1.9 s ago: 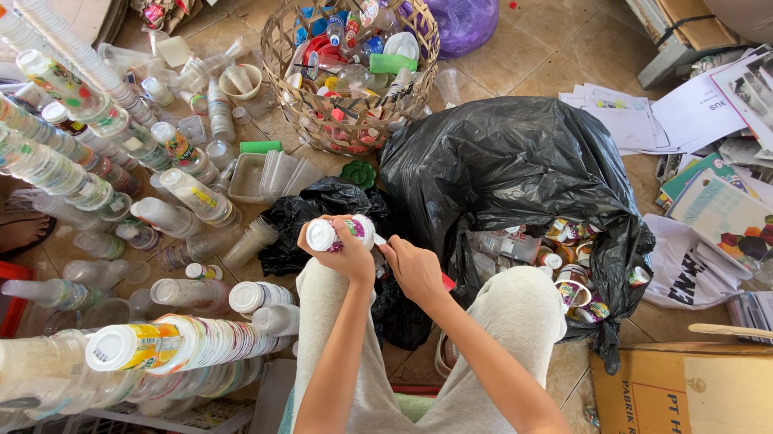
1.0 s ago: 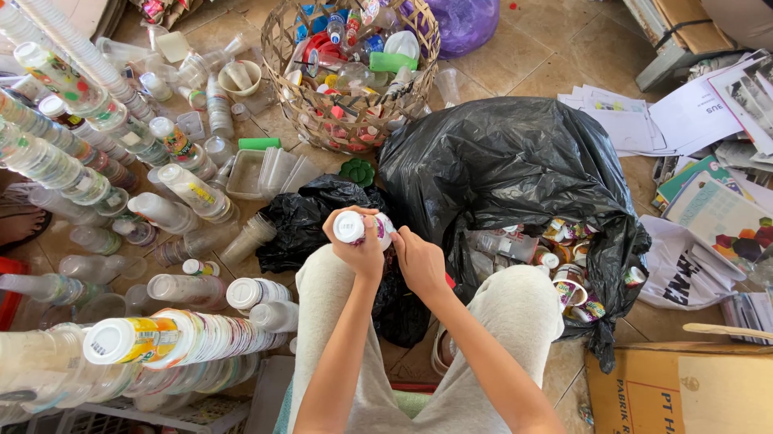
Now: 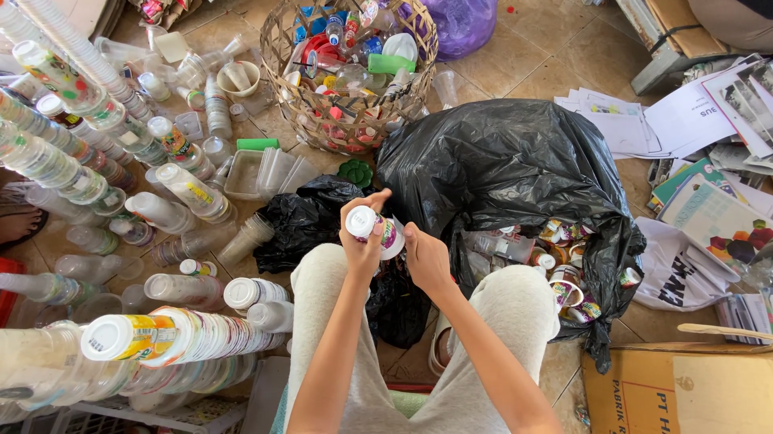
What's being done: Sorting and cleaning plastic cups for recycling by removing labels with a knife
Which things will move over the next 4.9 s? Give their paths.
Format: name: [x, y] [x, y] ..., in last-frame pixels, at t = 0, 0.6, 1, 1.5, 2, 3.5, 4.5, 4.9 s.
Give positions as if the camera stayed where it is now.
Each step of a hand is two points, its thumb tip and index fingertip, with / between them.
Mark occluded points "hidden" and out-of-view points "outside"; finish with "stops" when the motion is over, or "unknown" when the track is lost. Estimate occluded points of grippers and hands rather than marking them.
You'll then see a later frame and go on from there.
white plastic cup with purple label: [376, 231] [379, 230] [383, 229] [370, 228] [356, 221] [368, 223] stops
red utility knife: [432, 263] [428, 259] [426, 256] [422, 253] [427, 253] [434, 256] [424, 247] [419, 240]
left hand: [380, 222]/[370, 203] [387, 220]/[377, 196] [395, 220]/[385, 194] [379, 218]/[362, 207] [338, 229]/[329, 198] [368, 209]/[350, 193] [373, 208]/[352, 189] [380, 216]/[360, 198]
right hand: [408, 228]/[412, 249] [414, 225]/[407, 243] [413, 223]/[404, 229] [411, 220]/[410, 255] [404, 228]/[407, 249] [415, 231]/[413, 239] [428, 220]/[409, 246] [398, 227]/[396, 230]

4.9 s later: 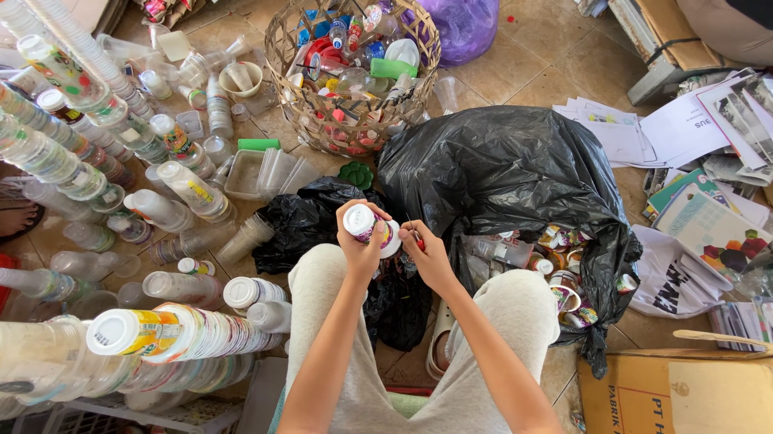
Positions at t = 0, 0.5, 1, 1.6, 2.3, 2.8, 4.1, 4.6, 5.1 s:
white plastic cup with purple label: [372, 230] [368, 230] [374, 229] [369, 230] [369, 241] [183, 433] [307, 343] [308, 344] hidden
red utility knife: [420, 244] [434, 244] [426, 244] [434, 239] [429, 249] [425, 253] [428, 253] [432, 252] [464, 245]
left hand: [382, 219]/[363, 201] [372, 217]/[357, 200] [386, 217]/[363, 201] [374, 216]/[356, 202] [392, 231]/[366, 221] [213, 422]/[147, 426] [311, 353]/[308, 338] [317, 365]/[313, 350] [288, 330]/[291, 321]
right hand: [400, 231]/[398, 234] [412, 233]/[411, 233] [401, 235]/[402, 231] [408, 231]/[409, 229] [406, 232]/[405, 224] [402, 233]/[400, 228] [400, 244]/[400, 239] [405, 243]/[403, 238] [434, 241]/[438, 226]

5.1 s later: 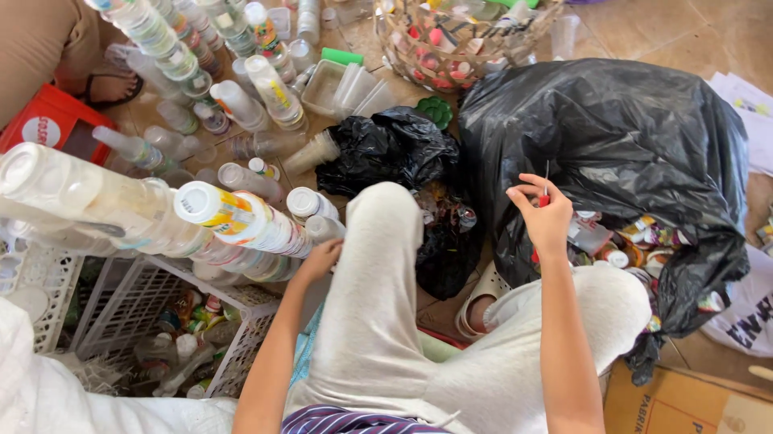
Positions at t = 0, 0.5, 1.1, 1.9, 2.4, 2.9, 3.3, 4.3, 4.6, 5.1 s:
red utility knife: [543, 206] [548, 199] [552, 192] [533, 198] [530, 196] [529, 197] [539, 196] [540, 204] [531, 199] [508, 208]
small black plastic bag: [405, 175] [405, 175] [405, 175] [405, 175] [415, 183] [418, 179] [423, 175] [428, 173] [430, 168] [439, 152]
pile of cut lid scraps: [441, 207] [441, 207] [441, 207] [453, 197] [462, 185] stops
left hand: [340, 247]/[344, 239] [281, 224]/[291, 199] [436, 197]/[437, 205] [426, 214]/[430, 202] [415, 231]/[409, 227] [418, 229]/[405, 230] [409, 232]/[403, 233] [424, 224]/[393, 211] [415, 230]/[409, 222] [435, 235]/[437, 235]
right hand: [511, 195]/[519, 179] [532, 193]/[532, 183] [532, 188]/[536, 179] [516, 191]/[517, 188] [514, 189]/[514, 186] [516, 191]/[513, 191] [526, 194]/[524, 193] [532, 200]/[528, 201] [521, 194]/[520, 196] [502, 207]/[499, 215]

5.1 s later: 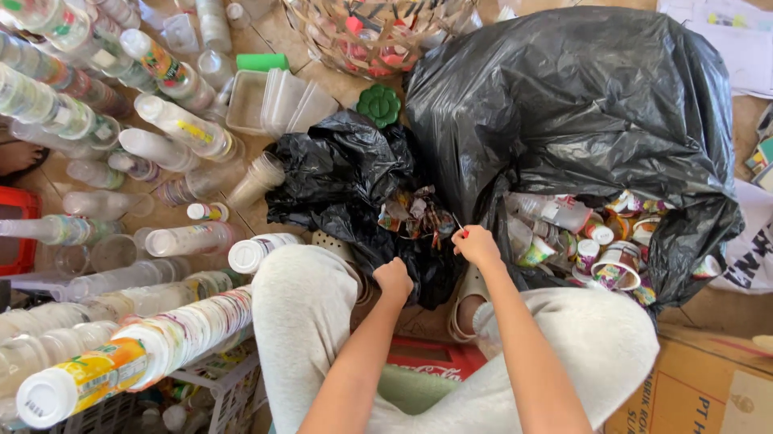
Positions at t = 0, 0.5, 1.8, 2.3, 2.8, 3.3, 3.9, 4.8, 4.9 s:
red utility knife: [465, 235] [460, 240] [540, 205] [577, 191] [504, 277] [548, 246] [694, 305] [700, 309] [701, 305]
small black plastic bag: [366, 203] [366, 199] [400, 195] [412, 205] [389, 232] [392, 245] [385, 229] [371, 212] [371, 212]
pile of cut lid scraps: [413, 215] [423, 207] [420, 214] [426, 226] [423, 251] stops
left hand: [396, 274]/[398, 274] [425, 232]/[420, 210] [441, 233]/[434, 213] [446, 281]/[420, 257] [442, 277]/[432, 266] [489, 295]/[499, 274] [449, 320]/[458, 298] [544, 246]/[548, 245] [538, 245]/[542, 247]
right hand: [458, 236]/[457, 245] [458, 251]/[460, 231] [522, 217]/[527, 211] [568, 198]/[571, 195] [496, 290]/[503, 283] [530, 257]/[540, 248] [654, 287]/[664, 268] [703, 259]/[698, 246] [705, 256]/[700, 242]

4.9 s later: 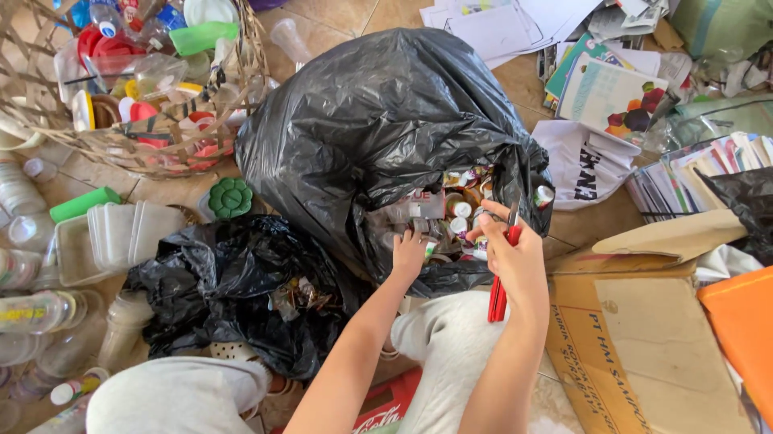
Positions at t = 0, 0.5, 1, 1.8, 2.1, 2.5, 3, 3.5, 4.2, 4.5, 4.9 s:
red utility knife: [505, 262] [492, 257] [354, 258] [302, 305] [310, 301] [312, 306] [313, 301] [300, 296] [320, 291] stops
white plastic cup with green label: [428, 250] [423, 241] [321, 258] [294, 284] [296, 290] [293, 299] [286, 308] [269, 299] [275, 286] stops
left hand: [418, 247]/[422, 246] [417, 248]/[414, 252] [295, 311]/[290, 306] [290, 317]/[265, 290] [287, 327]/[264, 299] [284, 332]/[262, 303] [287, 351]/[263, 307] [246, 299]/[269, 280] [265, 309]/[269, 279] [259, 305]/[262, 275] [258, 305]/[264, 283]
right hand: [485, 219]/[484, 206] [471, 218]/[469, 205] [325, 270]/[326, 252] [267, 349]/[258, 289] [279, 342]/[269, 291] [284, 344]/[270, 303] [288, 337]/[271, 291] [258, 305]/[260, 298] [277, 295]/[265, 276] [265, 313]/[264, 251] [260, 315]/[264, 253]

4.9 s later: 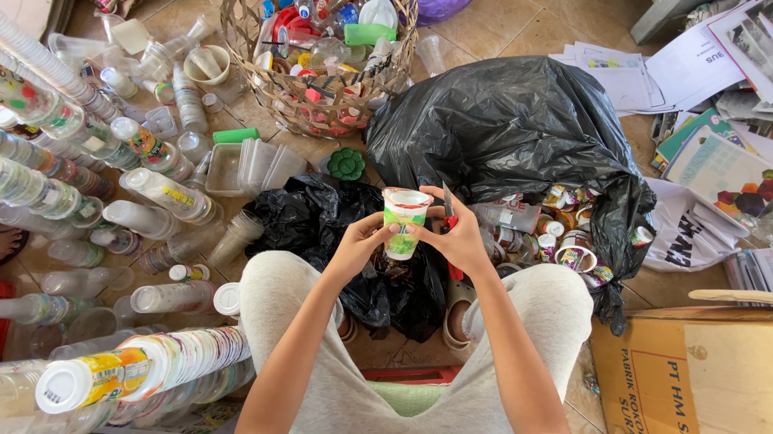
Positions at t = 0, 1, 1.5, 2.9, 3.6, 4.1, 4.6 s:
red utility knife: [453, 231] [515, 226] [538, 282] [447, 252] [411, 256] [408, 263] [436, 266]
white plastic cup with green label: [405, 223] [496, 220] [496, 243] stops
plastic cup with purple label and lid: [547, 247] [547, 247] [540, 232] [412, 230] [335, 234] [336, 232] [356, 247]
left hand: [397, 229]/[402, 217] [431, 240]/[422, 226] [416, 240]/[417, 231] [428, 267]/[408, 195] [376, 234]/[340, 202] [375, 263]/[343, 198] [388, 267]/[366, 214]
right hand: [407, 231]/[422, 188] [494, 217]/[522, 207] [520, 252]/[526, 242] [414, 254]/[430, 213] [411, 207]/[390, 212] [395, 252]/[388, 230] [400, 256]/[413, 265]

